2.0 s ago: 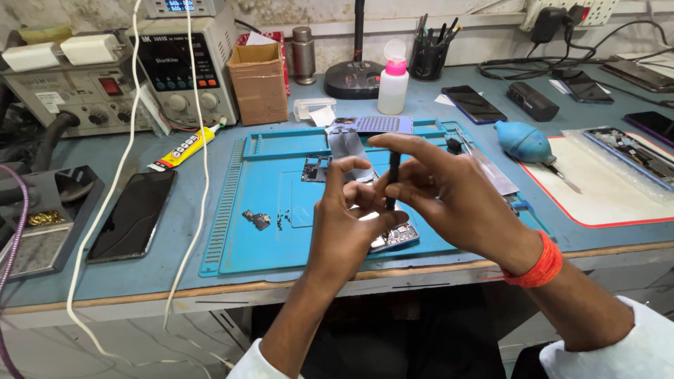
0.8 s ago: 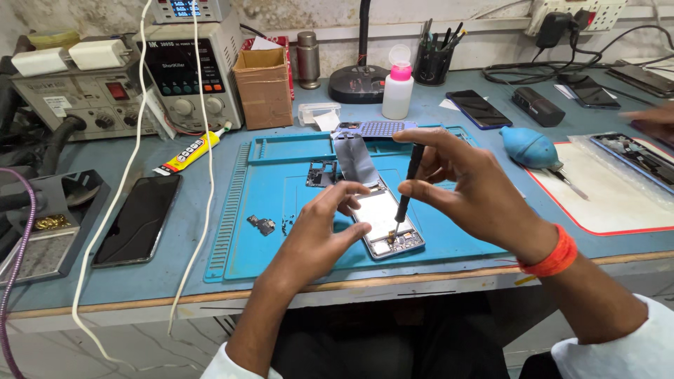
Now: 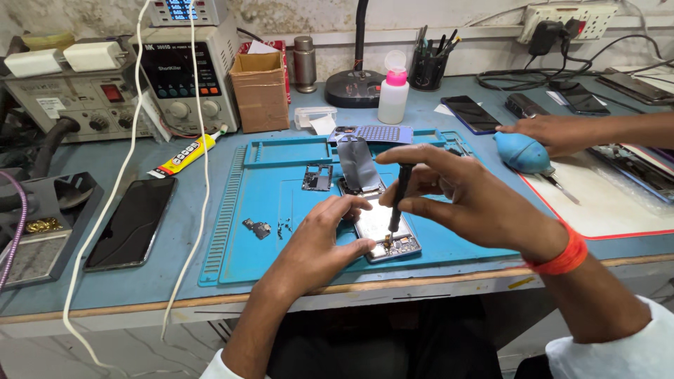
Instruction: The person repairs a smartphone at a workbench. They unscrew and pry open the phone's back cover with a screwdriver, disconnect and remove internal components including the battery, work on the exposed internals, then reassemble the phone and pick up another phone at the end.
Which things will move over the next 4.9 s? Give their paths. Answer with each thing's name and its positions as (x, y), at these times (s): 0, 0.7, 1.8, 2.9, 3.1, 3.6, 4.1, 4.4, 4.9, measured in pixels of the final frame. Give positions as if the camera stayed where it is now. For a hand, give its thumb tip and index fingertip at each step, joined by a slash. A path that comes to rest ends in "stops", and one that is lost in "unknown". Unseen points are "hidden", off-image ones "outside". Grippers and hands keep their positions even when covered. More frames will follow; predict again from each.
black precision screwdriver: (398, 203) (401, 198) (402, 199) (400, 195) (404, 194) (413, 177) (412, 170) (476, 178) (480, 195)
left hand: (374, 246)/(368, 209) (376, 246)/(368, 209) (377, 249)/(370, 211) (377, 250)/(369, 212) (377, 248)/(368, 211) (380, 254)/(368, 216) (366, 232)/(358, 227) (285, 197)/(286, 190) (275, 215)/(275, 210)
right hand: (397, 209)/(376, 158) (399, 202)/(383, 154) (399, 208)/(383, 157) (396, 204)/(384, 148) (395, 200)/(390, 144) (408, 185)/(406, 125) (411, 179)/(428, 118) (476, 178)/(508, 130) (487, 193)/(519, 156)

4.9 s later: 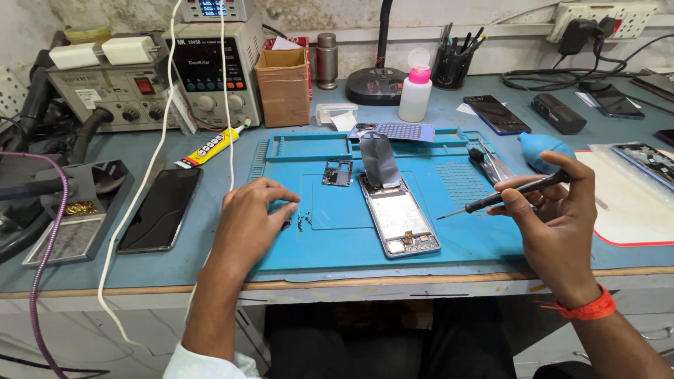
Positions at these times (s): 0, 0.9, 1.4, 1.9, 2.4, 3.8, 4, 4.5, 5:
black precision screwdriver: (502, 196) (513, 195) (491, 192) (488, 193) stops
left hand: (294, 209)/(294, 204) (408, 254)/(398, 219) (408, 258)/(406, 239) (405, 257)/(407, 246) (409, 262)/(412, 249) (404, 268)/(408, 245) stops
right hand: (509, 194)/(545, 157) (516, 190)/(551, 165) (495, 197)/(496, 184) (493, 197)/(492, 186) stops

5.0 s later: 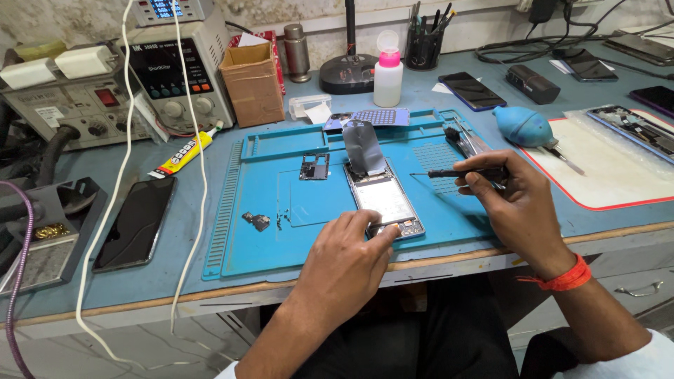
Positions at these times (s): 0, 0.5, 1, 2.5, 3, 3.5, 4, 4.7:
black precision screwdriver: (461, 173) (461, 173) (452, 185) (464, 180) stops
black motherboard cover plate: (314, 166) (314, 166) (314, 166) (322, 174) (245, 173) (257, 172) (259, 175) (253, 173)
left hand: (389, 254)/(393, 230) (387, 255)/(392, 233) (390, 249)/(392, 233) (333, 174)/(313, 126) (253, 175)/(246, 150) (268, 174)/(250, 148) (256, 182)/(248, 159) (318, 308)/(295, 237)
right hand: (468, 177)/(467, 165) (467, 177)/(466, 166) (456, 194)/(453, 178) (393, 221)/(395, 176) stops

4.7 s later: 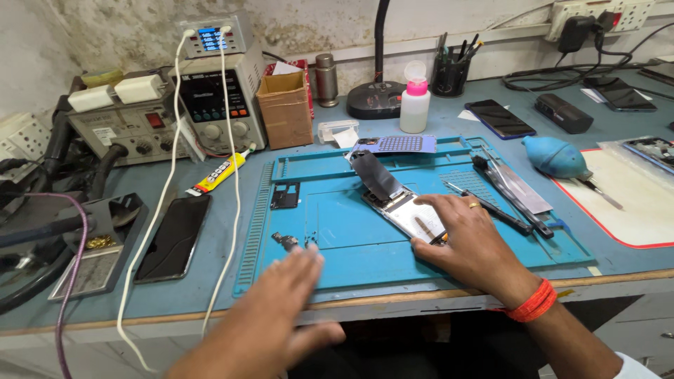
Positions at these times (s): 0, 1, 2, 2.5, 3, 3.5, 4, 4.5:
opened smartphone with black flap: (409, 215) (408, 214) (411, 214) (411, 214) (411, 215) (410, 214) (407, 218) (377, 202)
small dark phone bracket: (285, 241) (285, 241) (285, 241) (285, 241) (285, 241) (285, 241) (290, 219) (282, 206)
left hand: (339, 331)/(319, 258) (334, 230)/(305, 183) (351, 244)/(307, 201) (362, 237)/(323, 186) (332, 242)/(308, 205) (284, 224)/(286, 198) (285, 222)/(290, 204) (288, 189)/(284, 170)
right hand: (416, 245)/(420, 201) (417, 245)/(420, 201) (418, 243)/(420, 200) (419, 245)/(422, 200) (418, 243)/(422, 199) (417, 244)/(421, 201) (423, 246)/(415, 204) (402, 220)/(385, 188)

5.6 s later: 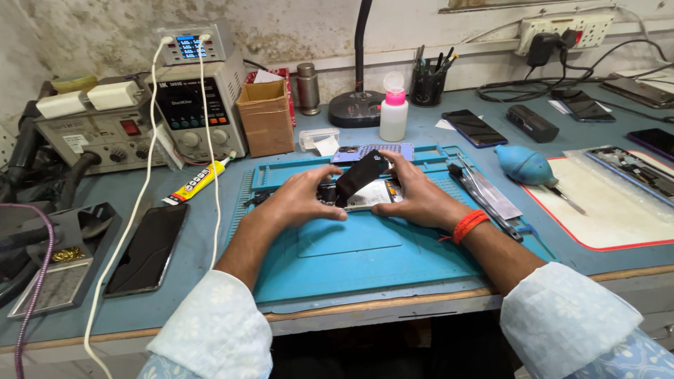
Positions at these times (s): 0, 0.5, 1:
right hand: (374, 212)/(379, 151) (431, 158)/(430, 119) (440, 148)/(464, 136)

